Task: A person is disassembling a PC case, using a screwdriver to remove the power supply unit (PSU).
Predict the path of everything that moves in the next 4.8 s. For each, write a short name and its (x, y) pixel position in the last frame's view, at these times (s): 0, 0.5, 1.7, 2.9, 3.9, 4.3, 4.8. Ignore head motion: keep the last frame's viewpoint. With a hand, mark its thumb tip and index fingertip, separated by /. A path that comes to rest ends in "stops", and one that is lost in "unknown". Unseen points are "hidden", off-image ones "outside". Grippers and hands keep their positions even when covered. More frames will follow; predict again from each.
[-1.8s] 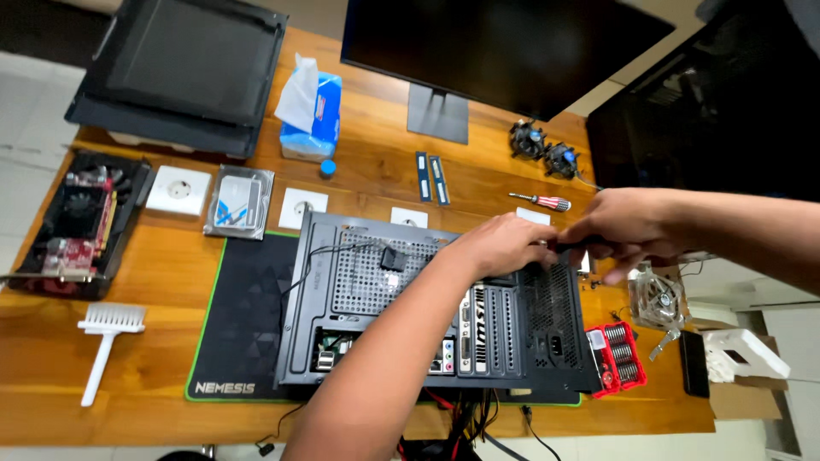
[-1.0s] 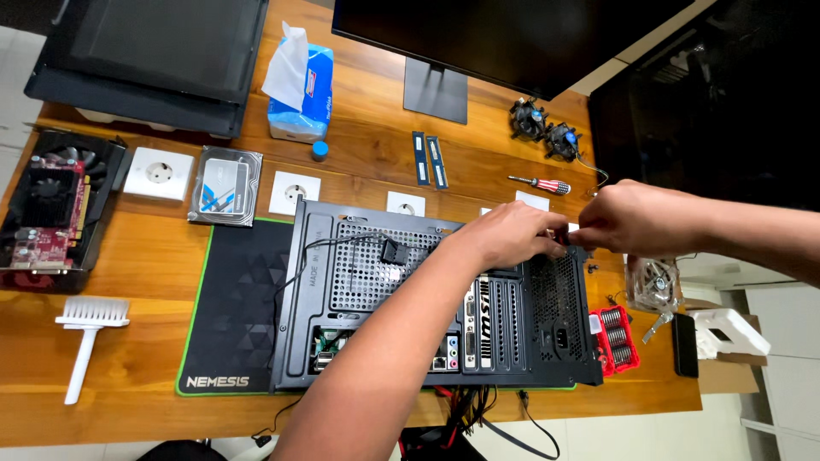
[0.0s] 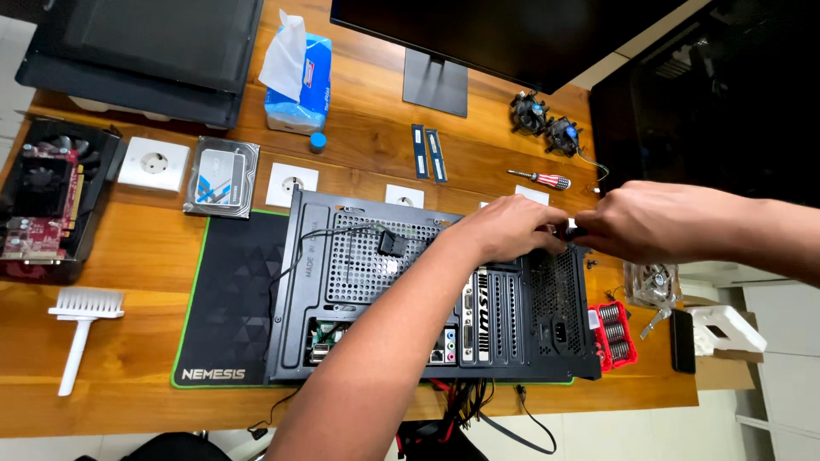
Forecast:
right hand: (578, 247)/(592, 239) (567, 241)/(577, 233) (571, 237)/(600, 249) (564, 230)/(586, 251) (575, 244)/(576, 237) (563, 236)/(593, 240) (563, 228)/(590, 252)

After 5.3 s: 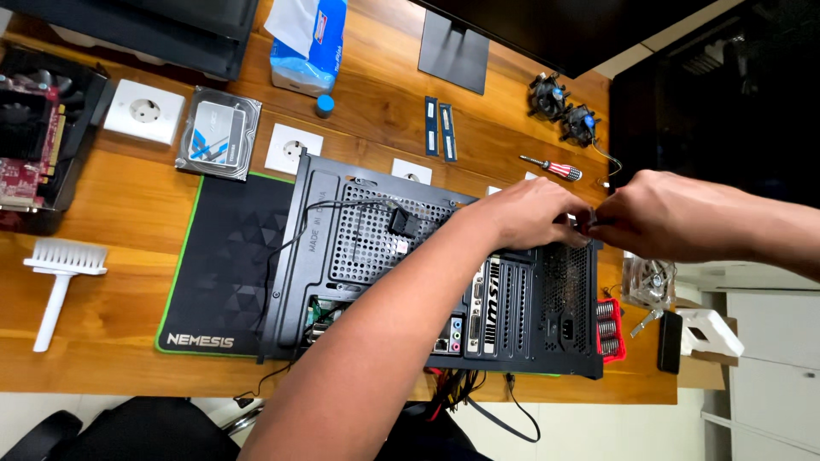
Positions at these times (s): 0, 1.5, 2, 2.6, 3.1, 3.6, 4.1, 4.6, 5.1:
red and black screwdriver: (586, 223) (583, 219) (585, 218) (589, 218) (609, 214) (589, 217) (580, 211) (609, 232) (592, 216)
left hand: (583, 243)/(585, 233) (584, 240)/(592, 222) (591, 238)/(592, 228) (592, 237)/(594, 227) (583, 226)/(588, 219) (570, 216)/(566, 206) (524, 199)/(520, 182) (568, 218)/(571, 216) (558, 218)/(559, 206)
right hand: (590, 236)/(615, 243) (598, 220)/(623, 221) (596, 226)/(605, 221) (600, 222)/(597, 225) (611, 195)/(621, 226) (563, 170)/(578, 171) (569, 185)/(574, 166) (576, 202)/(582, 177) (572, 201)/(560, 186)

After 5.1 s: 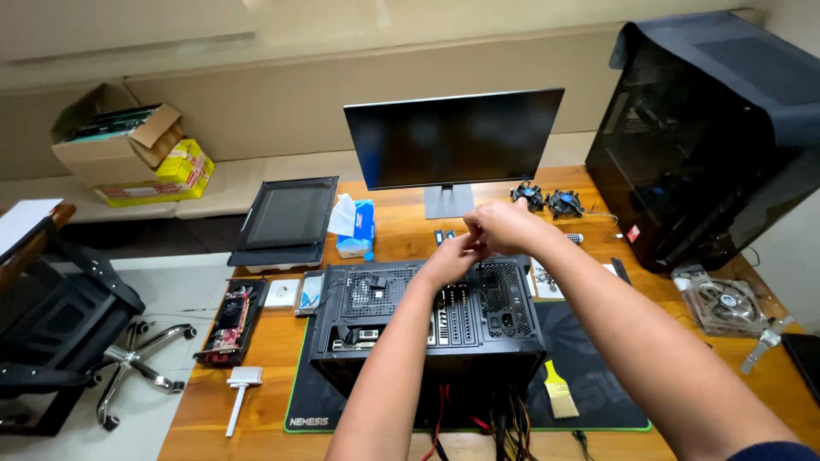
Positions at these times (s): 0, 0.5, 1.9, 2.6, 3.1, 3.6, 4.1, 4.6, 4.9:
red and black screwdriver: (475, 239) hidden (495, 215) (580, 363) (601, 375) stops
small screw: hidden hidden hidden (514, 266) (545, 259) (617, 247) (644, 283) (603, 313) hidden
left hand: (486, 255)/(489, 249) (484, 257)/(479, 247) (478, 230)/(480, 229) (508, 249)/(512, 253) (547, 251)/(546, 252) (611, 242)/(607, 254) (616, 269)/(617, 274) (554, 351)/(556, 356) (587, 374)/(568, 383)
right hand: (485, 241)/(476, 237) (468, 238)/(478, 232) (496, 201)/(500, 189) (580, 373)/(583, 366) (586, 254)/(588, 246) (628, 254)/(628, 249) (649, 283)/(652, 283) (609, 314)/(606, 317) (611, 315)/(611, 319)

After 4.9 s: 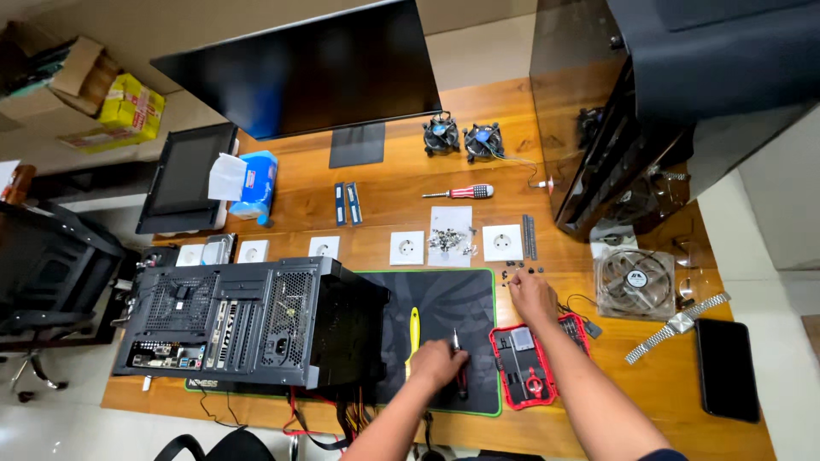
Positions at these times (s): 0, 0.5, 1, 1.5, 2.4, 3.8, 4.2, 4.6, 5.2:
red and black screwdriver: (460, 369) (467, 257) (371, 235) (377, 241) (330, 235) (289, 241) (273, 252) (284, 246) (262, 251)
left hand: (466, 351)/(452, 356) (452, 239)/(450, 251) (313, 272)/(321, 268) (257, 257)/(266, 257) (326, 249)/(331, 243) (323, 237)/(330, 225) (327, 237)/(318, 216) (327, 234)/(318, 217) (321, 248)/(323, 230)
right hand: (514, 283)/(516, 286) (484, 239)/(483, 242) (396, 218)/(388, 217) (411, 225)/(398, 229) (337, 230)/(352, 221) (318, 249)/(318, 228) (308, 260)/(305, 247) (320, 252)/(326, 243) (284, 230)/(294, 221)

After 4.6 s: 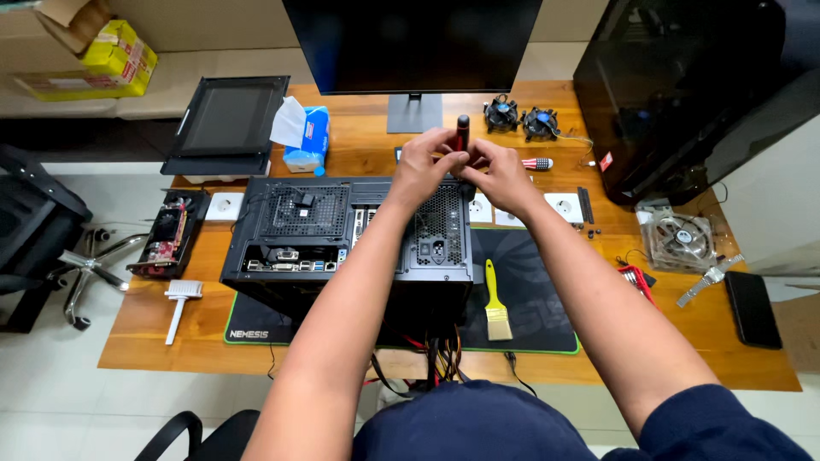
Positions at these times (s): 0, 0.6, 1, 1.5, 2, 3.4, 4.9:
left hand: (468, 153)/(462, 136) (474, 159)/(477, 143) (464, 158)/(463, 151) (468, 161)/(468, 155) (454, 162)/(486, 143) (473, 167)/(477, 152) (472, 169)/(469, 162)
right hand: (457, 170)/(463, 163) (477, 122)/(484, 116) (465, 131)/(482, 130) (467, 132)/(480, 130) (464, 131)/(497, 138) (464, 133)/(479, 146) (457, 138)/(472, 140)

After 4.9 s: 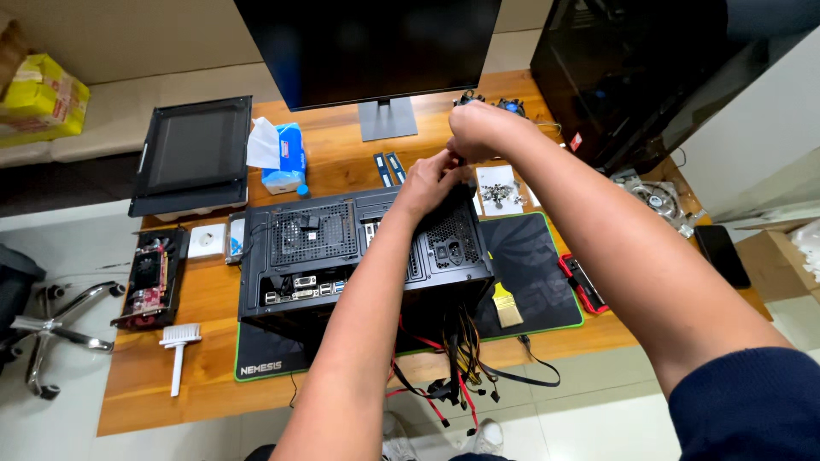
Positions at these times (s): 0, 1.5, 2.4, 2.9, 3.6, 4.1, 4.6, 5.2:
right hand: (452, 143)/(465, 143) (442, 132)/(472, 133) (456, 158)/(467, 157) (461, 156)/(470, 157) (476, 163)/(470, 159) (452, 152)/(472, 148) (465, 163)/(466, 159) (457, 160)/(481, 162)

